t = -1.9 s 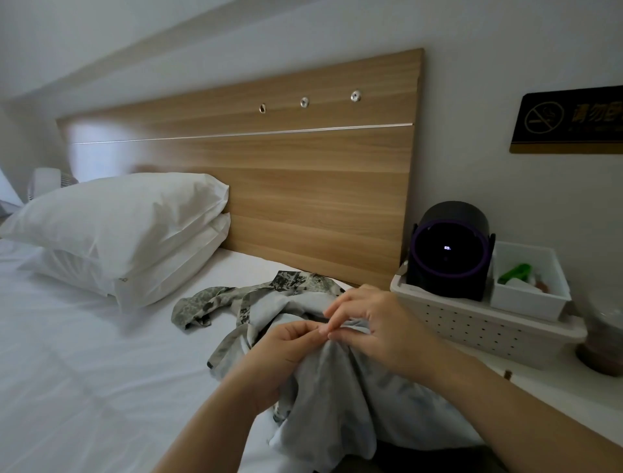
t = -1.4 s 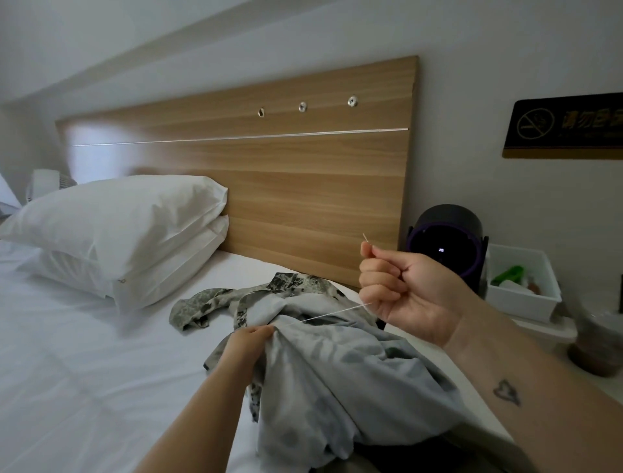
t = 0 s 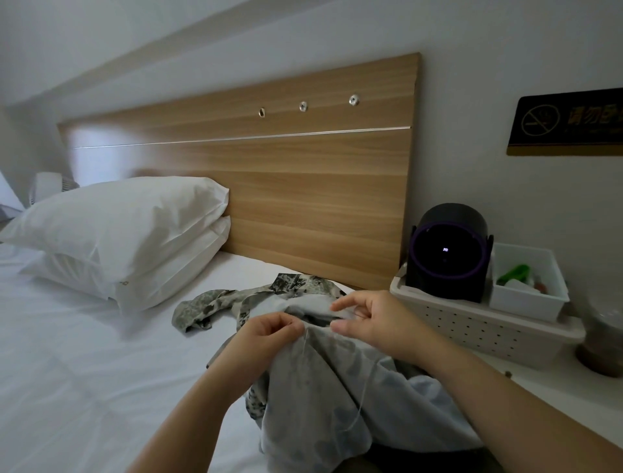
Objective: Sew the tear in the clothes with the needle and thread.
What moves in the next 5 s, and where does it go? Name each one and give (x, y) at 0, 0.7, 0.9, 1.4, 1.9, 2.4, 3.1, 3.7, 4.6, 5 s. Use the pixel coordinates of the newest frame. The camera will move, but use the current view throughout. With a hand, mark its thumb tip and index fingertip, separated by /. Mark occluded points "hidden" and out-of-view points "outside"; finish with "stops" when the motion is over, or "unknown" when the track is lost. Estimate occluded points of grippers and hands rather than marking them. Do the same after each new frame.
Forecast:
grey patterned garment: (329, 366) (327, 374) (321, 377) (319, 376) (318, 376) (319, 374) (326, 374) (331, 373) (319, 372) (326, 372)
sewing needle with white thread: (329, 325) (345, 326) (324, 350) (321, 353) (317, 343) (314, 339) (318, 323) (375, 310) (335, 308) (336, 324)
left hand: (306, 323)/(306, 336) (312, 341)/(313, 353) (310, 341)/(311, 349) (307, 338)/(307, 346) (312, 340)/(312, 350) (312, 332)/(318, 336) (318, 342)/(325, 341) (316, 340)/(313, 346) (312, 328)/(319, 333) (319, 340)/(321, 344)
right hand: (324, 322)/(325, 308) (343, 312)/(335, 326) (324, 354)/(324, 362) (323, 358)/(321, 367) (317, 343)/(316, 350) (311, 342)/(315, 334) (310, 333)/(310, 342) (376, 300)/(376, 309) (330, 319)/(331, 335) (338, 323)/(334, 330)

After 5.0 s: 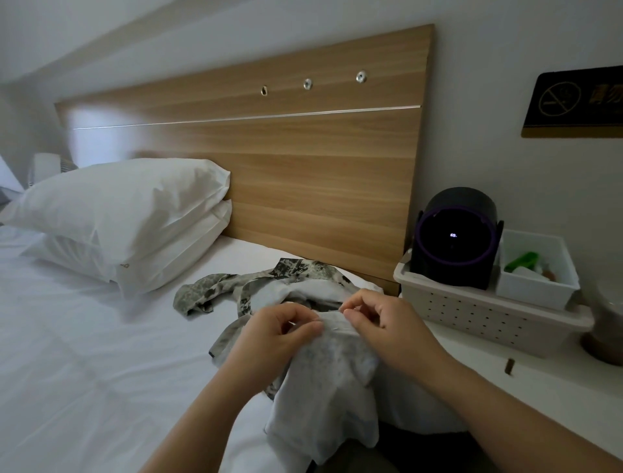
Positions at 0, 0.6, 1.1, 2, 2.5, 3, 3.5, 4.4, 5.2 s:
grey patterned garment: (329, 357) (331, 356) (330, 357) (328, 358) (330, 357) (327, 356) (318, 364) (324, 355) (328, 358)
sewing needle with white thread: (340, 308) (344, 322) (345, 333) (331, 336) (358, 260) (355, 256) (303, 334) (320, 312) (345, 307)
left hand: (323, 324)/(324, 328) (321, 323)/(323, 331) (328, 330)/(328, 341) (329, 322)/(335, 328) (314, 306)/(321, 315) (263, 316)/(269, 325) (299, 310)/(301, 321) (306, 311)/(307, 322) (305, 320)/(310, 333)
right hand: (342, 307)/(338, 315) (345, 318)/(340, 326) (348, 333)/(343, 339) (331, 320)/(311, 289) (344, 270)/(344, 277) (356, 271)/(361, 270) (302, 339)/(301, 333) (319, 311)/(320, 304) (344, 294)/(327, 306)

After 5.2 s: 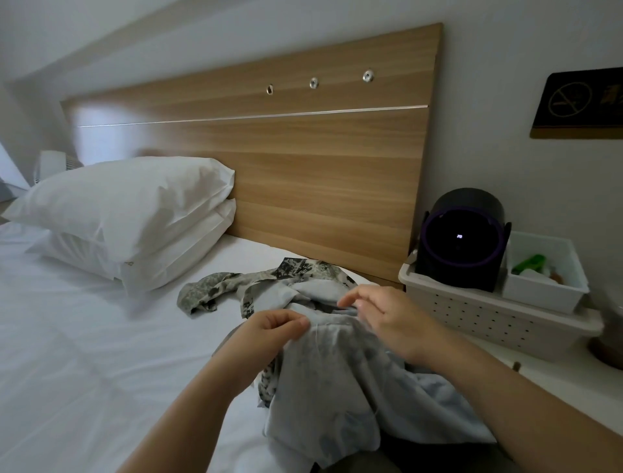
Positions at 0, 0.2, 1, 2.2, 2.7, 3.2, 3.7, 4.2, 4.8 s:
grey patterned garment: (333, 359) (323, 362) (319, 363) (333, 358) (338, 356) (325, 359) (341, 360) (347, 359) (347, 358)
sewing needle with white thread: (350, 307) (323, 338) (322, 331) (371, 289) (401, 298) (337, 294) (355, 286) (359, 278) (360, 271)
left hand: (310, 320)/(315, 333) (309, 320)/(314, 333) (314, 324)/(323, 324) (323, 316)/(334, 323) (318, 304)/(329, 316) (321, 305)/(331, 315) (342, 338)/(338, 322) (343, 355)/(328, 349) (338, 350)/(323, 344)
right hand: (350, 294)/(332, 306) (321, 331)/(320, 350) (323, 330)/(325, 351) (380, 271)/(370, 279) (412, 291)/(413, 294) (333, 298)/(332, 312) (358, 289)/(362, 303) (361, 283)/(365, 295) (363, 276)/(365, 287)

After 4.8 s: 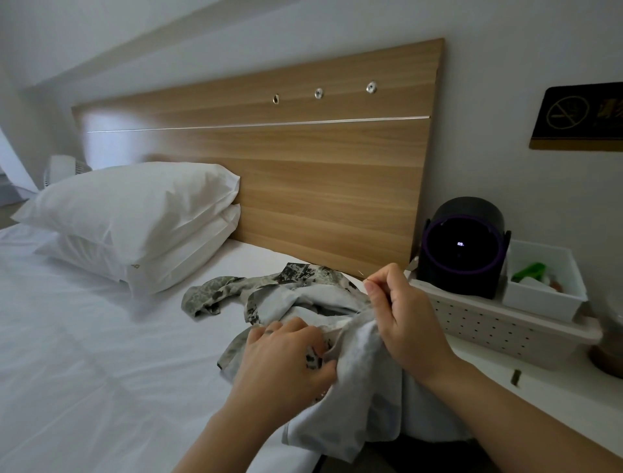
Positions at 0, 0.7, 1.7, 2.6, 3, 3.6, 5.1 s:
sewing needle with white thread: (362, 276) (376, 276) (366, 278) (362, 330) (360, 330) (361, 330) (354, 323)
left hand: (340, 352)/(326, 346) (301, 318)/(305, 334) (353, 328)/(353, 320) (338, 323)/(342, 330) (339, 326)/(344, 337) (345, 332)/(351, 339) (352, 325)/(358, 337)
right hand: (364, 281)/(367, 291) (379, 283)/(380, 293) (369, 279)/(368, 288) (364, 332)/(355, 334) (365, 333)/(355, 337) (366, 334)/(356, 339) (348, 316)/(339, 303)

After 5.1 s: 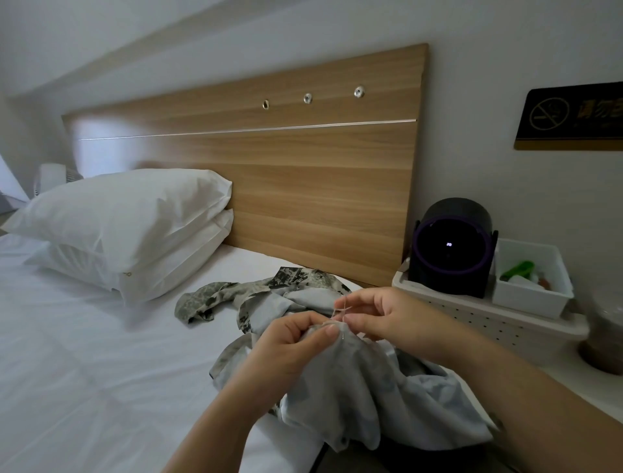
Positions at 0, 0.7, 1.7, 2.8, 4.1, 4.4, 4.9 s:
sewing needle with white thread: (344, 327) hidden (406, 196) (332, 297) (346, 333) (345, 334) (343, 329)
left hand: (340, 329)/(347, 340) (329, 312)/(335, 322) (317, 294)/(320, 305) (330, 306)/(334, 323) (332, 316)/(342, 326) (331, 314)/(341, 324) (334, 315)/(343, 319)
right hand: (338, 319)/(329, 307) (344, 306)/(330, 288) (391, 215)/(394, 222) (327, 295)/(326, 302) (350, 337)/(349, 342) (347, 337)/(347, 341) (346, 330)/(342, 334)

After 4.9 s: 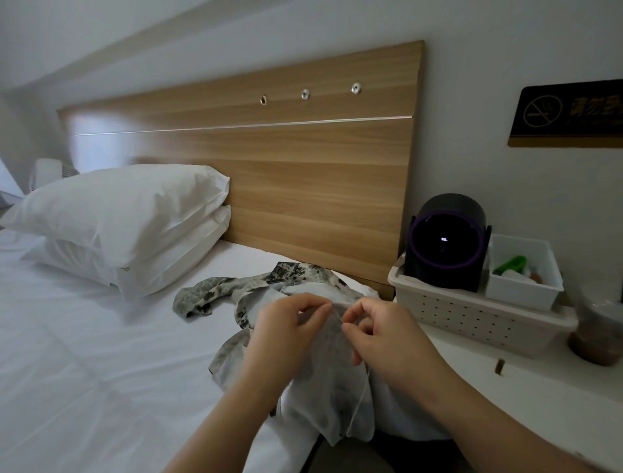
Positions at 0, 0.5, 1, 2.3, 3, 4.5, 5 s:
grey patterned garment: (326, 356) (328, 355) (336, 354) (329, 354) (339, 356) stops
sewing needle with white thread: (339, 320) (327, 320) (332, 279) (351, 274) (346, 303) (339, 322) (339, 325)
left hand: (330, 306)/(339, 310) (324, 296)/(335, 303) (336, 300)/(346, 301) (335, 298)/(344, 306) (340, 326)/(341, 334) (335, 321)/(332, 336) (333, 326)/(335, 336)
right hand: (342, 321)/(338, 324) (328, 324)/(326, 320) (343, 291)/(331, 298) (346, 280)/(346, 297) (346, 299)/(347, 309) (351, 325)/(335, 331) (348, 328)/(333, 333)

